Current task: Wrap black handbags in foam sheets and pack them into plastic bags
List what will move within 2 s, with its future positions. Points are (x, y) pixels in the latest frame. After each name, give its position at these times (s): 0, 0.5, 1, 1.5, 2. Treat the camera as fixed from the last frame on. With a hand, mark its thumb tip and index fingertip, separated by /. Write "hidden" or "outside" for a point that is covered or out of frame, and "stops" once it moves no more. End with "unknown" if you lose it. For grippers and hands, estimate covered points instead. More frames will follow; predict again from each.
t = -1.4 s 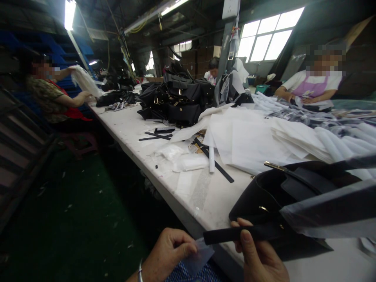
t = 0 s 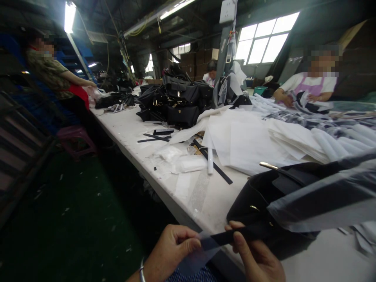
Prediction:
black handbag: (275, 211) (285, 214) (296, 216) (284, 211) (275, 208)
clear plastic strap sleeve: (199, 254) (233, 248) (250, 245) (246, 247) (243, 244)
left hand: (202, 241)/(203, 246) (240, 234)/(239, 241) (261, 224)/(260, 222) (254, 232)/(252, 229) (250, 222)/(252, 222)

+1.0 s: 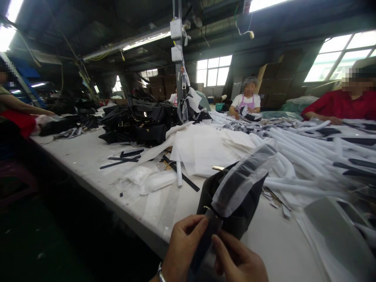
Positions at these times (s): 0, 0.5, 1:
black handbag: (232, 204) (225, 202) (218, 202)
left hand: (209, 219)/(213, 218) (207, 228)/(209, 227) (204, 220)/(208, 220)
right hand: (213, 233)/(211, 231) (211, 223)/(212, 244) (208, 217)/(209, 237)

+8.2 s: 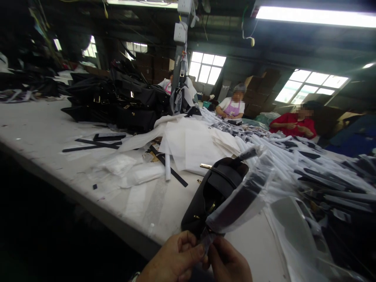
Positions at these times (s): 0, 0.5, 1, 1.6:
black handbag: (214, 200) (215, 199) (212, 201) (207, 195)

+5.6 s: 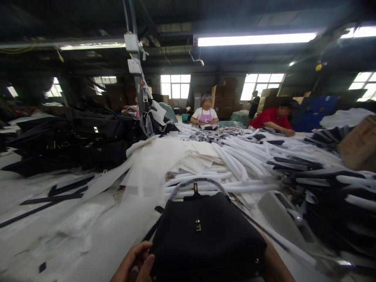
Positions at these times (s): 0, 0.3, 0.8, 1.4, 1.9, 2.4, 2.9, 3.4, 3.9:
black handbag: hidden hidden hidden (208, 238) (202, 234) (204, 242) (204, 244) (205, 240) (208, 245)

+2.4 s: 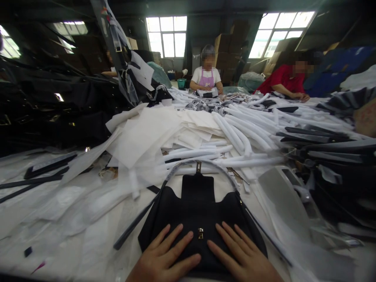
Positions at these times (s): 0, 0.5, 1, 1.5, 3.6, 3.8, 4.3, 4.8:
black handbag: (200, 226) (200, 226) (201, 223) (204, 228) (198, 220) (193, 219) (198, 226) (201, 230)
white foam sheet: hidden hidden hidden hidden (160, 120) (194, 224) (198, 225) (199, 227)
left hand: (183, 270)/(200, 264) (187, 251)/(197, 241) (204, 236)/(209, 236) (204, 236)/(208, 243) (191, 252)/(201, 244) (191, 264)/(201, 252) (185, 264)/(202, 253) (197, 273)/(209, 249)
right hand: (230, 266)/(210, 248) (213, 276)/(205, 238) (218, 275)/(207, 241) (220, 275)/(206, 244) (179, 157)/(169, 153) (218, 254)/(191, 238) (213, 254)/(186, 232) (204, 254)/(187, 233)

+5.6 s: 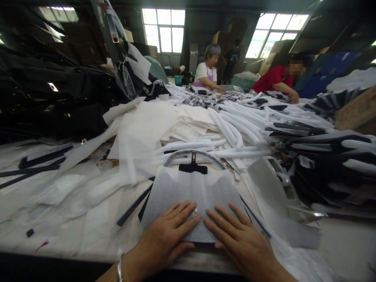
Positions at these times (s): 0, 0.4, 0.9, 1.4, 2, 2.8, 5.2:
black handbag: (195, 205) (195, 205) (193, 204) (193, 203) (193, 203) (194, 205) (192, 180)
white foam sheet: (194, 204) (194, 203) (191, 202) (192, 201) (192, 201) (193, 203) (192, 183)
left hand: (190, 242)/(202, 218) (190, 242)/(200, 219) (189, 245)/(200, 217) (188, 245)/(199, 217) (190, 239)/(195, 214) (186, 219)/(195, 214) (181, 174)/(176, 183)
right hand: (219, 237)/(204, 223) (211, 228)/(204, 224) (207, 221)/(193, 210) (208, 218)/(193, 212) (209, 223)/(194, 208) (207, 216)/(193, 204) (207, 173)/(204, 175)

